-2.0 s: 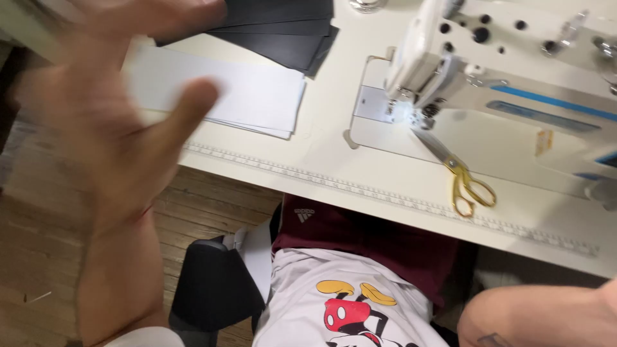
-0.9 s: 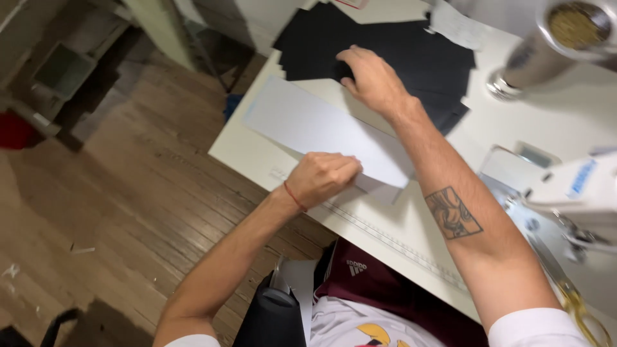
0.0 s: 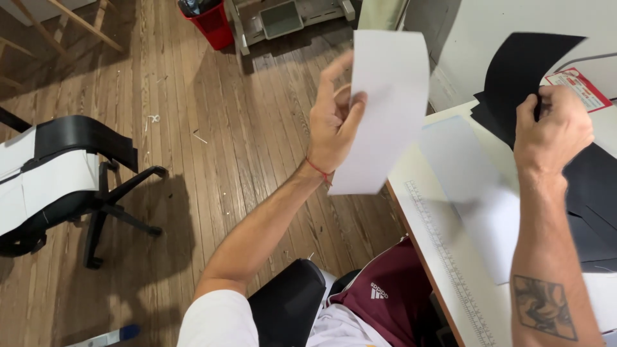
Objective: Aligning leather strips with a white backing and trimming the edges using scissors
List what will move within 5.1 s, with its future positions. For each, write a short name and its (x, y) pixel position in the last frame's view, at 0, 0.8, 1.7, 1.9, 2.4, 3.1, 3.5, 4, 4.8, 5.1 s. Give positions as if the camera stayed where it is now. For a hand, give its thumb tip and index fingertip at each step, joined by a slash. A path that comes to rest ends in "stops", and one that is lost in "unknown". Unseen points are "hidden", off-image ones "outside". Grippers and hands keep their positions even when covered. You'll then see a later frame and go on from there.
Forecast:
white backing strip: (386, 111) (479, 112) (551, 211) (567, 225) hidden hidden hidden hidden hidden hidden
black leather strip: (516, 72) (455, 221) (602, 330) outside outside outside outside (594, 303) (599, 314) (606, 322)
left hand: (365, 95)/(349, 61) (415, 146)/(420, 126) (471, 207)/(446, 222) (484, 226)/(445, 223) (505, 229)/(512, 218) (535, 225)/(546, 218) outside outside outside outside
right hand: (537, 101)/(540, 100) (444, 201)/(499, 185) (599, 252)/(609, 259) (611, 261)/(597, 258) outside/(614, 301) outside (550, 342)/outside outside outside outside

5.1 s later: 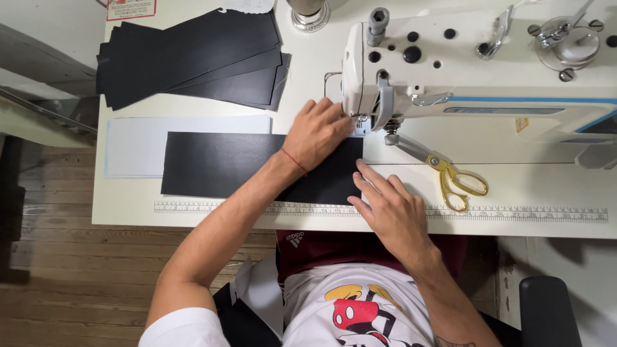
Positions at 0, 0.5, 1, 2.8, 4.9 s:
black leather strip: (253, 166) (245, 163) (263, 156) (255, 155) (262, 143)
left hand: (353, 124)/(345, 124) (332, 134)/(332, 123) (352, 179)/(357, 141) (348, 180)/(356, 137) (350, 163)/(351, 125)
right hand: (349, 197)/(356, 176) (352, 194)/(358, 173) (352, 181)/(357, 158) (541, 197)/(564, 168) (502, 208)/(538, 176)

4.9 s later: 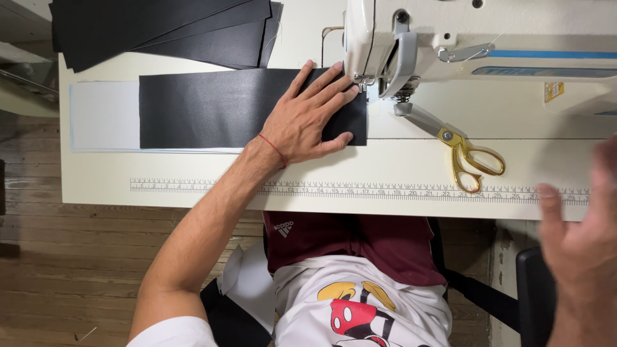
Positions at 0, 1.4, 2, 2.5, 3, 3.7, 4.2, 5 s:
black leather strip: (251, 109) (251, 100) (253, 88) (253, 76) (251, 66) (246, 58) (244, 54) (244, 53)
left hand: (353, 134)/(356, 88) (351, 129)/(358, 88) (359, 110)/(355, 72) (360, 105)/(362, 65) (362, 96)/(363, 51) (356, 85)/(359, 42) (352, 82)/(356, 30) (352, 78)/(357, 36)
right hand: (531, 188)/(578, 151) (359, 161)/(366, 133) (358, 148)/(366, 119) (361, 141)/(369, 115) (360, 133)/(369, 104) (544, 162)/(614, 128) (541, 163)/(611, 129) (520, 160)/(546, 142)

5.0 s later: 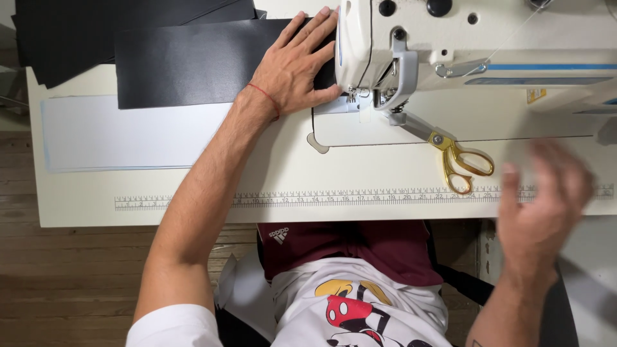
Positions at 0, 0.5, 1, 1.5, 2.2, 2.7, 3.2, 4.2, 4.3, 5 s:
black leather strip: (231, 63) (220, 62) (193, 75) (195, 90) (188, 102) (109, 107) (138, 97) (220, 100) stops
gold-handled scissors: (444, 147) (440, 146) (436, 171) (300, 161) (301, 194) (278, 181) (286, 140) (303, 142) (317, 171) (475, 134)
left hand: (343, 85)/(346, 42) (338, 37)/(333, 17) (304, 20)/(295, 17) (207, 55)/(199, 52) (218, 77)/(187, 76) (237, 54)/(216, 73) (248, 81)/(246, 87) (248, 75)/(245, 79) outside/(223, 12) outside
right hand: (510, 161)/(534, 142) (455, 179)/(466, 158) (447, 207)/(472, 169) (327, 179)/(286, 184) (339, 232)/(298, 231) (314, 218)/(276, 220) (309, 181)/(278, 171) (317, 193)/(305, 171) (347, 210)/(321, 198) (477, 174)/(490, 147)

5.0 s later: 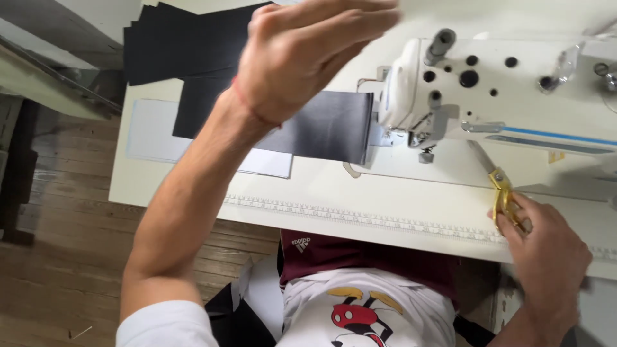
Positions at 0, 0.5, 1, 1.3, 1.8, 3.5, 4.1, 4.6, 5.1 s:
white backing strip: hidden hidden hidden hidden hidden (33, 319) (146, 264) (44, 341) outside
black leather strip: (289, 127) (271, 123) (277, 120) (283, 117) (263, 122) outside outside outside outside
white backing strip: (178, 147) (178, 147) (178, 147) (178, 147) (178, 147) (192, 137) (184, 134) (108, 187) outside
left hand: (383, 31)/(394, 16) (251, 132)/(243, 87) (234, 138)/(220, 80) (236, 138)/(227, 84) (237, 123)/(216, 112) outside outside outside outside
right hand: (498, 220)/(513, 197) (499, 205)/(520, 181) (356, 212)/(351, 176) (325, 195)/(325, 168) (277, 192)/(286, 113) (277, 165)/(273, 161) (262, 138)/(261, 132) (98, 170)/(83, 173) outside

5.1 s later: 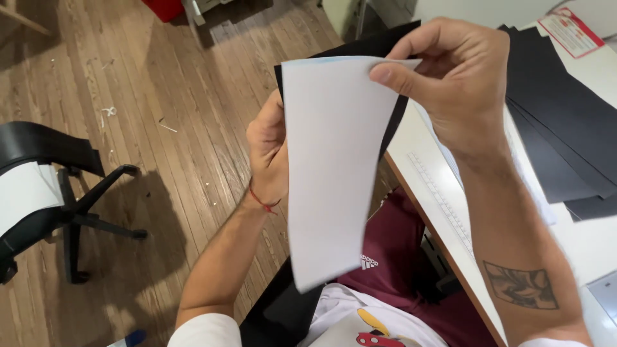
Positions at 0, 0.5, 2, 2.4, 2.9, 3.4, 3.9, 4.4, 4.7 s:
white backing strip: (328, 184) (325, 203) (317, 195) (321, 193) (341, 187) (359, 199) (394, 74) (495, 115) (504, 125)
black leather strip: (362, 48) (322, 78) (311, 84) (322, 71) (428, 100) (470, 114) (497, 180) (523, 221) (527, 234)
white backing strip: (333, 169) (317, 136) (321, 137) (328, 126) (364, 96) (395, 105) (504, 141) (516, 219) (518, 231)
left hand: (311, 121)/(312, 100) (265, 113)/(270, 111) (268, 108)/(272, 115) (277, 98)/(285, 90) (321, 61)/(329, 48) (352, 57)/(369, 60) outside (600, 317)/outside (599, 331)/(610, 314)
right hand: (367, 68)/(391, 61) (318, 96)/(342, 83) (358, 80)/(364, 70) (374, 73)/(380, 69) (436, 28)/(447, 52) (492, 44)/(491, 46) (574, 179)/(581, 198) (546, 333)/(568, 329) (545, 341)/(556, 333)

